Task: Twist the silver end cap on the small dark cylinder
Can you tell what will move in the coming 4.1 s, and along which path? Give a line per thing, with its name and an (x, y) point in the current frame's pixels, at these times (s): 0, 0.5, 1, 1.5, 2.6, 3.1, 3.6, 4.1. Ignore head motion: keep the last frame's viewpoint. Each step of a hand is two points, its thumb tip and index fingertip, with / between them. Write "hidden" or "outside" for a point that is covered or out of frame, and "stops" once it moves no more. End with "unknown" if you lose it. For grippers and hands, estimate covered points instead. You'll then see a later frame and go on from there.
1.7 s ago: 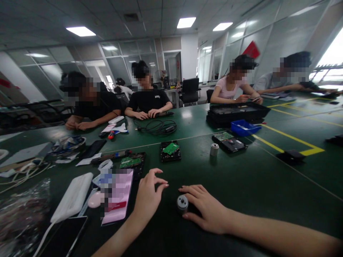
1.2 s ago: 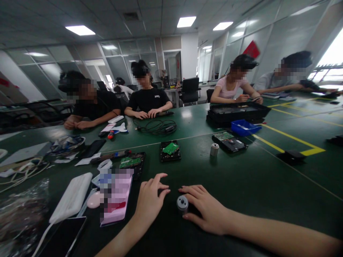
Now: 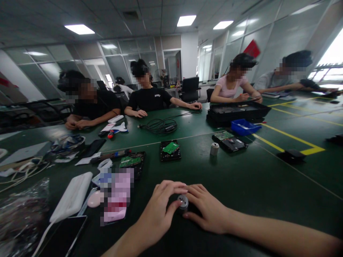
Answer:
left hand: (177, 200)/(187, 192) (176, 197)/(181, 197) (180, 201)/(183, 198) (166, 182)/(163, 179) (183, 198)/(184, 196) (180, 196)/(187, 194) (181, 197)/(180, 198) (185, 204)/(181, 195)

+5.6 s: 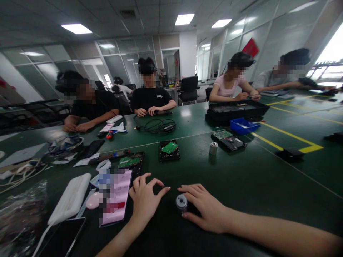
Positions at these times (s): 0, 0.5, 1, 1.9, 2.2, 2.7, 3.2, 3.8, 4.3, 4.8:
left hand: (166, 187)/(161, 186) (180, 197)/(181, 197) (182, 200)/(188, 198) (183, 205)/(182, 191) (183, 205)/(183, 192) (183, 203)/(185, 196) (180, 199)/(179, 193) (177, 194)/(173, 195) (165, 184)/(162, 171) (177, 194)/(178, 190)

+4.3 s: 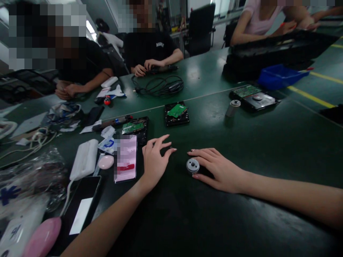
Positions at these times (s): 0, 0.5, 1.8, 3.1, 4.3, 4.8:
left hand: (173, 148)/(169, 135) (188, 159)/(190, 155) (182, 154)/(175, 152) (188, 163)/(196, 160) (174, 147)/(169, 147) (174, 150)/(169, 140)

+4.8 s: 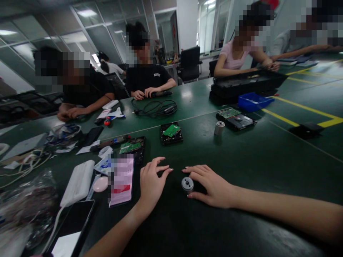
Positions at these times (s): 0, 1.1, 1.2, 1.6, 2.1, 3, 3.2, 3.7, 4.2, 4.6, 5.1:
left hand: (170, 169)/(165, 159) (184, 184)/(187, 179) (185, 184)/(185, 181) (184, 182)/(179, 189) (167, 167)/(165, 166) (183, 179)/(179, 180) (185, 182)/(181, 184) (188, 185)/(182, 178) (187, 183)/(184, 178) (174, 173)/(166, 177) (170, 169)/(166, 160)

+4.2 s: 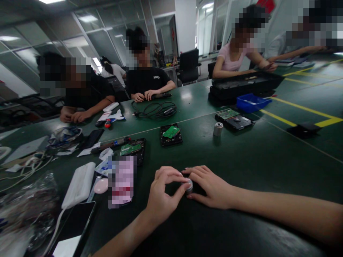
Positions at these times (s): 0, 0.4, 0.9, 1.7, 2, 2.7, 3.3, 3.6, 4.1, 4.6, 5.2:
left hand: (187, 183)/(183, 178) (174, 173)/(165, 177) (170, 170)/(166, 161) (183, 181)/(185, 178) (184, 183)/(187, 173) (183, 183)/(190, 180) (182, 181)/(185, 179) (182, 182)/(181, 179) (183, 183)/(177, 187) (168, 167)/(167, 167) (174, 170)/(175, 167)

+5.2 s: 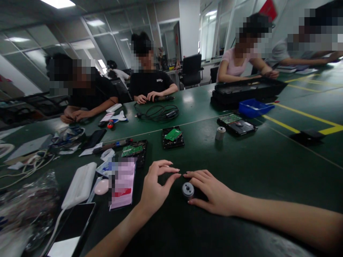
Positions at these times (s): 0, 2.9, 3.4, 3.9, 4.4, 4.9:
right hand: (191, 205)/(185, 186) (193, 208)/(182, 179) (193, 206)/(184, 190) (193, 206)/(184, 188) stops

